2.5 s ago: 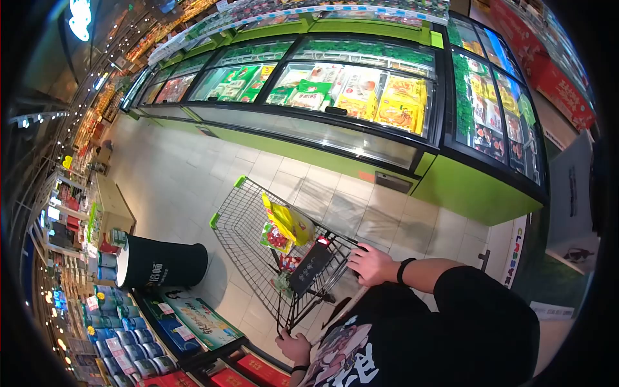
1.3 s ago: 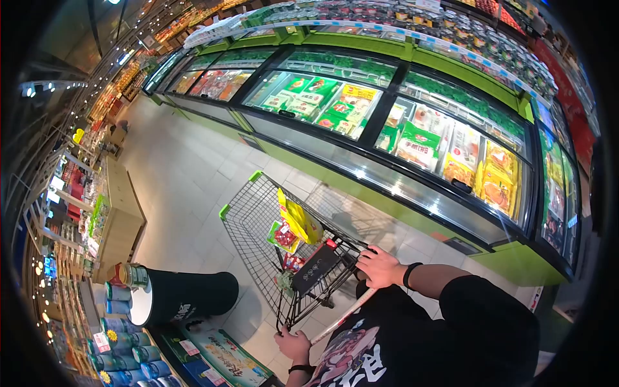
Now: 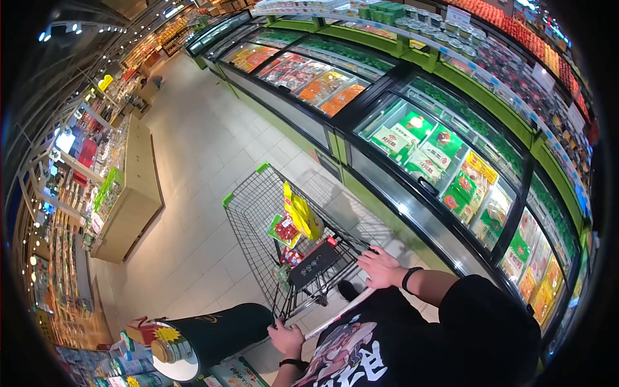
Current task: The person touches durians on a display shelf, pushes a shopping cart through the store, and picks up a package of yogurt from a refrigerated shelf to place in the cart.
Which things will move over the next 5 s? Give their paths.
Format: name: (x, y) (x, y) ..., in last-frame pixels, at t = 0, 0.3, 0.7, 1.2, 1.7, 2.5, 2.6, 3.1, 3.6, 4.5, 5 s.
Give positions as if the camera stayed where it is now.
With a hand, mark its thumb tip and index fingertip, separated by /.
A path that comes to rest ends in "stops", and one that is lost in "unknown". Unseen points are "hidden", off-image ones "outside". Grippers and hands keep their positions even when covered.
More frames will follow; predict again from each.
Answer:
wire shopping cart with green corners: (287, 240) (265, 212) (245, 178) (230, 150) (214, 126) (206, 102) (206, 100) (202, 98) (190, 98) (170, 102) (159, 107)
left hand: (292, 327)/(281, 320) (267, 297)/(257, 291) (243, 258)/(235, 251) (223, 217)/(217, 213) (203, 179)/(199, 176) (200, 128)/(197, 129) (200, 124)/(197, 126) (199, 114)/(196, 117) (188, 111)/(185, 113) (170, 110)/(167, 113) (157, 114)/(156, 117)
right hand: (367, 280)/(360, 262) (337, 248)/(332, 232) (300, 205)/(298, 193) (272, 165)/(271, 159) (246, 136)/(247, 130) (238, 105)/(238, 102) (238, 101)/(237, 99) (233, 94)/(232, 93) (219, 92)/(217, 91) (194, 93)/(192, 93) (181, 98)/(180, 98)

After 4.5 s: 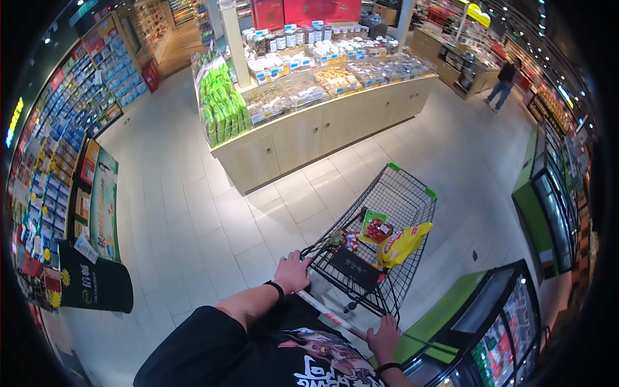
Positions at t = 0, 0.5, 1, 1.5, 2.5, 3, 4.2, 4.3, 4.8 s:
wire shopping cart with green corners: (375, 244) (390, 187) (404, 150) (424, 126) (451, 103) (462, 99) (471, 84) (470, 83) (466, 71)
left hand: (307, 273)/(308, 260) (335, 208)/(335, 199) (360, 162)/(359, 155) (383, 131)/(383, 126) (416, 99)/(417, 97) (433, 93)/(432, 92) (458, 84)/(456, 81) (459, 82)/(456, 80) (459, 74)/(456, 72)
right hand: (370, 331)/(385, 317) (391, 273)/(403, 260) (409, 224)/(419, 215) (426, 184)/(434, 179) (449, 135)/(454, 136) (463, 125)/(467, 126) (482, 107)/(483, 107) (483, 106)/(484, 105) (482, 92)/(482, 91)

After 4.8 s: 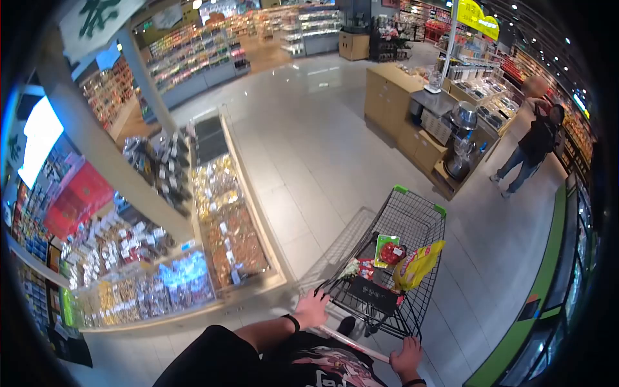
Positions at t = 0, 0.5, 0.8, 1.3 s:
wire shopping cart with green corners: (391, 265) (384, 204) (372, 172) (357, 136)
left hand: (324, 313)/(326, 295) (336, 255)/(332, 246) (340, 220)/(333, 214) (336, 172)/(331, 169)
right hand: (391, 351)/(404, 337) (412, 284)/(418, 268) (413, 241)/(416, 227) (400, 183)/(401, 173)

